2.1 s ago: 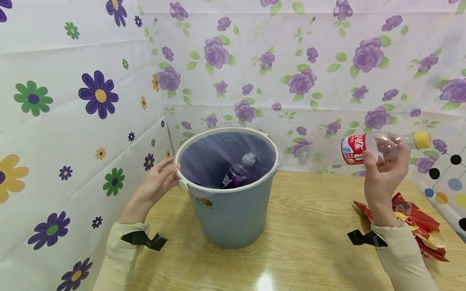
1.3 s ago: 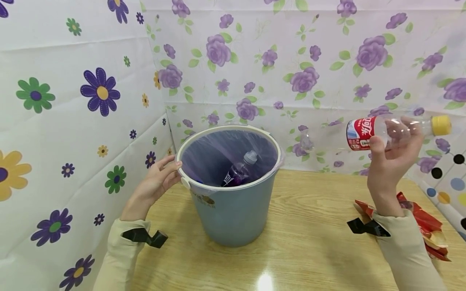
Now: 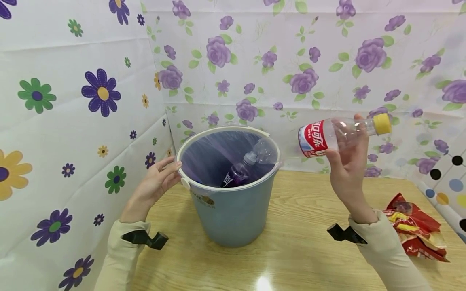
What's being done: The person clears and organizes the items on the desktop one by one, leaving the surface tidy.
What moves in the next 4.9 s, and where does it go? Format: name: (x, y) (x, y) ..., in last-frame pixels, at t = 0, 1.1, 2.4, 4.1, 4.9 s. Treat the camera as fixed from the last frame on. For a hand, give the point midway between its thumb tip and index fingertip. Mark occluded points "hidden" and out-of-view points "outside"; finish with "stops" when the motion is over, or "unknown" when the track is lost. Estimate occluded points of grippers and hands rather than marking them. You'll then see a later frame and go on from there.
clear plastic bottle with red label and yellow cap: (317, 138) (252, 159) stops
crumpled red chip bag: (406, 225) (406, 225) (406, 225) hidden (390, 215)
right hand: (334, 131) (301, 145) (348, 170) unknown

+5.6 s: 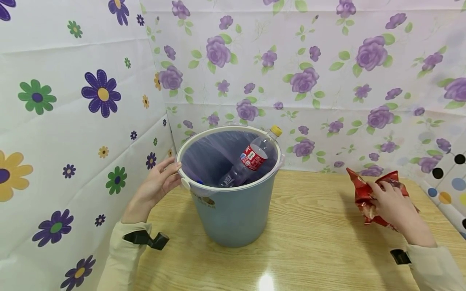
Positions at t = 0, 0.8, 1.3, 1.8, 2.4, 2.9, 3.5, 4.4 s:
crumpled red chip bag: (380, 198) (366, 187) (356, 184) (348, 180) (346, 172) (342, 166) (336, 158) (324, 143)
right hand: (361, 192) (351, 184) (347, 184) (339, 182) (336, 176) (335, 172) (333, 169) (323, 155)

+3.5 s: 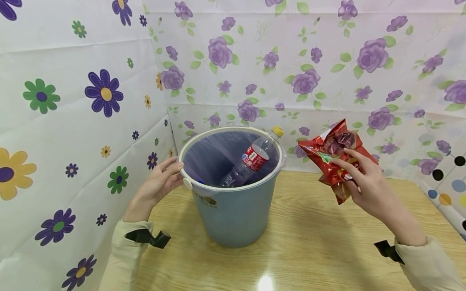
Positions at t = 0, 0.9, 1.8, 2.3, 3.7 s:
crumpled red chip bag: (338, 159) (326, 144) (306, 132) (299, 128) (265, 123)
right hand: (334, 169) (324, 156) (304, 146) (300, 145) (268, 141)

